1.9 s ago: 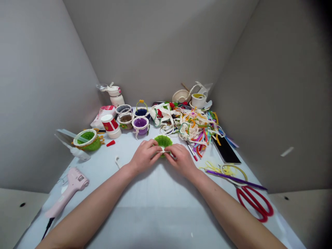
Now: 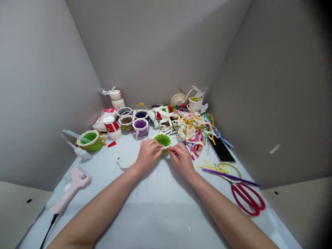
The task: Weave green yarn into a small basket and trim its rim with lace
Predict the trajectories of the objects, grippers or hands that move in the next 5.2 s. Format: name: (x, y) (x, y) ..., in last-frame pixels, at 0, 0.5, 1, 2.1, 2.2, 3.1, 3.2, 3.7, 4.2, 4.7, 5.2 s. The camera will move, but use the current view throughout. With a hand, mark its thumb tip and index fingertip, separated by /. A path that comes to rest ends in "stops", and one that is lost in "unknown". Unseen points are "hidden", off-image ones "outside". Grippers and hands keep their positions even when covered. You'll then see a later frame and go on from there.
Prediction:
needle with white thread: hidden hidden hidden (184, 118) (187, 116) (188, 114) (176, 124) hidden hidden hidden hidden
right hand: (170, 151)/(167, 151) (169, 152)/(167, 155) (169, 145)/(169, 145) (188, 110)/(190, 112) (191, 108)/(193, 111) (191, 112)/(193, 112) (177, 126)/(178, 124) (164, 150)/(164, 150) (164, 150)/(164, 151) (163, 150)/(163, 151) (172, 142)/(164, 141)

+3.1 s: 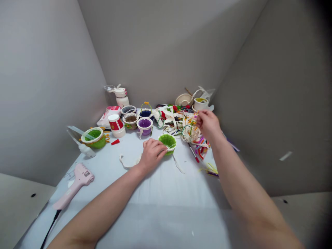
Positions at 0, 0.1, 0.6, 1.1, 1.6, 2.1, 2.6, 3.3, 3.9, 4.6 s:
needle with white thread: (195, 116) (183, 125) hidden hidden hidden hidden hidden hidden hidden hidden
right hand: (198, 113)/(200, 114) (183, 127)/(184, 125) (168, 150)/(169, 151) (168, 151)/(169, 152) (167, 150)/(168, 151) (178, 143)/(169, 142) (172, 143)/(171, 148) (173, 144)/(170, 150) (171, 144)/(170, 150) (169, 144)/(164, 145)

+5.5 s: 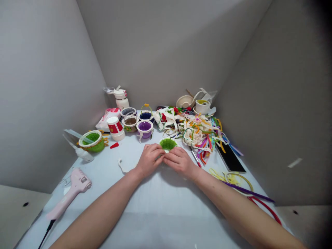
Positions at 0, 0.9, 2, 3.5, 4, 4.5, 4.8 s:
green woven yarn basket: (168, 145) (170, 150) (175, 152) stops
white lace trim: (167, 152) (170, 157) (163, 158) stops
needle with white thread: hidden (160, 188) (179, 147) (180, 143) (181, 142) (177, 143) (181, 144)
left hand: (164, 155)/(165, 155) (166, 155)/(166, 155) (172, 146)/(173, 149) (178, 143)/(184, 139) (162, 140)/(157, 144) (165, 148)/(156, 155) (162, 145)/(156, 149)
right hand: (166, 160)/(164, 161) (160, 204)/(160, 207) (180, 150)/(180, 150) (182, 145)/(180, 145) (182, 142)/(183, 150) (178, 142)/(180, 150) (183, 143)/(183, 146)

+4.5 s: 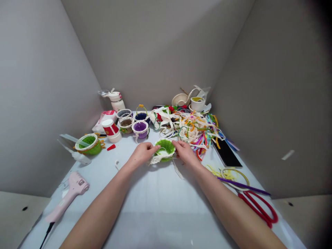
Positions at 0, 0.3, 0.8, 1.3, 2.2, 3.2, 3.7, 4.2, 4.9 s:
white lace trim: (158, 158) (158, 158) (165, 155) (165, 155) (159, 157) (161, 155) stops
needle with white thread: (171, 141) (175, 142) (181, 153) (178, 178) (170, 157) hidden hidden hidden hidden
left hand: (159, 147)/(151, 154) (156, 144)/(151, 148) (161, 159)/(161, 155) (161, 156)/(162, 156) (154, 157)/(152, 153) (156, 154)/(160, 155) (162, 157)/(162, 156) (160, 156)/(163, 155) (160, 158)/(163, 152)
right hand: (172, 141)/(175, 149) (177, 141)/(177, 144) (186, 156)/(183, 154) (186, 180)/(180, 182) (172, 163)/(170, 159) (167, 158)/(164, 156) stops

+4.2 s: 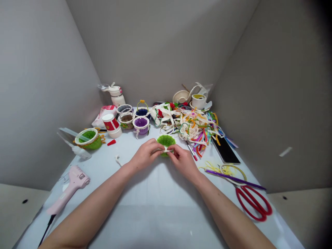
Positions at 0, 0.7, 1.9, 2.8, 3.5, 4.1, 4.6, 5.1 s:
white lace trim: (165, 149) (164, 149) (168, 151) (166, 144) (165, 141) (162, 138) (164, 139) (165, 140)
needle with white thread: hidden hidden hidden (190, 136) (171, 144) (167, 140) hidden hidden
left hand: (162, 151)/(164, 151) (162, 153)/(165, 147) (167, 152)/(166, 151) (163, 144)/(163, 145) (162, 143)/(163, 144) (160, 139)/(161, 138) (161, 140)/(162, 140) (164, 141)/(163, 143)
right hand: (169, 153)/(167, 152) (168, 153)/(165, 152) (173, 155)/(171, 149) (194, 142)/(189, 140) (175, 146)/(172, 148) (171, 142)/(167, 142) (172, 142)/(168, 142) (172, 145)/(168, 145)

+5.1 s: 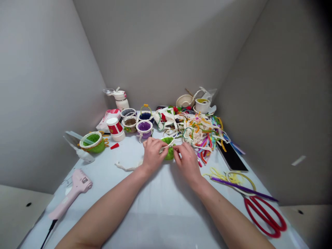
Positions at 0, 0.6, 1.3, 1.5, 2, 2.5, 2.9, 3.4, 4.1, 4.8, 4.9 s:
white lace trim: (169, 145) (169, 148) (170, 151) stops
needle with white thread: hidden (171, 149) (174, 135) (175, 131) (178, 120) (212, 107) (190, 122) hidden hidden hidden hidden
left hand: (168, 146)/(167, 148) (170, 149)/(169, 150) (168, 151)/(169, 152) (167, 150)/(168, 150) (168, 151)/(168, 152) stops
right hand: (176, 150)/(172, 151) (173, 149)/(176, 147) (170, 146)/(171, 149) (168, 143)/(168, 147) (179, 117)/(182, 120) (211, 105)/(216, 106) (192, 124)/(193, 124) (171, 153)/(171, 154) (179, 145)/(173, 146) (175, 146)/(173, 152) (175, 146)/(173, 152)

